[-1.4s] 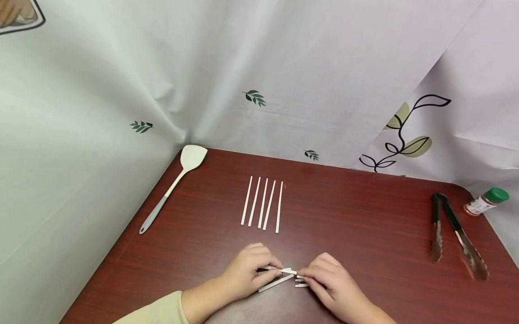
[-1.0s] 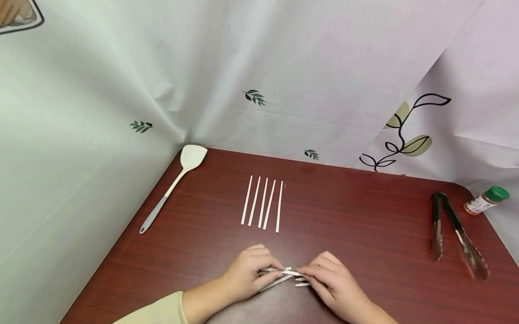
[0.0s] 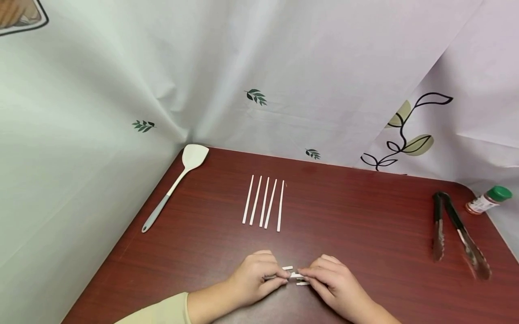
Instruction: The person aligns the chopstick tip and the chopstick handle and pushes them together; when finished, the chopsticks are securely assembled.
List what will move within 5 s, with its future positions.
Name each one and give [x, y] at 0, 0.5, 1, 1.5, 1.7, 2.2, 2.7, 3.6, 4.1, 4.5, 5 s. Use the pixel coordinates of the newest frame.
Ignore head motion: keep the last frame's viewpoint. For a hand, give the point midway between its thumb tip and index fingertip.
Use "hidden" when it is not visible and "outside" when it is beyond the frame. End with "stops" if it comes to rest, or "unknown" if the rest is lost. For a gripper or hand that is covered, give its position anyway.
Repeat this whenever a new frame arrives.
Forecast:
white chopstick handle: [289, 275] [293, 266] [299, 258] [299, 225] [296, 223] [293, 218] stops
white chopstick tip: [311, 274] [321, 262] [322, 230] [304, 196] [298, 194] [293, 192] stops
left hand: [287, 284] [288, 274] [295, 277] [300, 241] [298, 238] [296, 232] [294, 230] [292, 230] [286, 227] [284, 229] [280, 260]
right hand: [301, 279] [310, 263] [321, 227] [302, 192] [294, 191] [289, 191] [288, 190] [297, 185] [321, 185] [327, 206] [318, 245]

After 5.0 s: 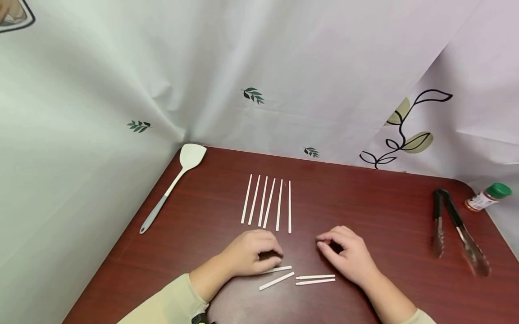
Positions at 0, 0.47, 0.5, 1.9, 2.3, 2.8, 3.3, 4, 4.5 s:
white chopstick handle: [276, 269] [276, 269] [276, 269] [280, 260] [286, 264] [286, 263] [289, 265] [293, 254] [299, 264]
white chopstick tip: [315, 276] [315, 277] [315, 277] [317, 271] [314, 271] [312, 270] [312, 269] [324, 249] [322, 232]
left hand: [279, 261] [276, 276] [276, 276] [278, 264] [283, 269] [283, 268] [285, 270] [284, 261] [296, 279]
right hand: [316, 244] [306, 279] [306, 279] [307, 277] [304, 275] [304, 275] [302, 272] [320, 254] [325, 229]

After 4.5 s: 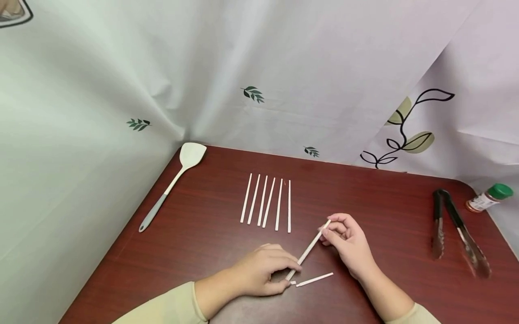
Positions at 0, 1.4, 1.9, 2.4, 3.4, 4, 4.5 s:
white chopstick handle: [298, 264] [308, 248] [302, 232] [300, 222] stops
white chopstick tip: [321, 232] [302, 216] [301, 204] [300, 195] stops
left hand: [295, 279] [305, 259] [303, 242] [301, 231] [300, 231] [289, 266] [281, 288]
right hand: [324, 229] [295, 208] [298, 195] [298, 187] [308, 194] [309, 239] [300, 291]

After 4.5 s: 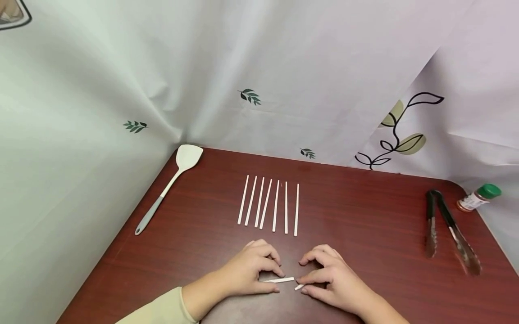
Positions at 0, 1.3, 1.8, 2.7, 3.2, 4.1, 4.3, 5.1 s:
white chopstick handle: [277, 281] [282, 268] [285, 270] [294, 262] [310, 264] [313, 230] [312, 226] [309, 226]
white chopstick tip: [310, 281] [309, 272] [310, 272] [325, 252] [320, 227] [311, 201] stops
left hand: [279, 289] [281, 273] [283, 276] [288, 274] [309, 279] [313, 240] [311, 236] [308, 235]
right hand: [298, 291] [298, 276] [297, 274] [312, 252] [319, 224] [308, 193] stops

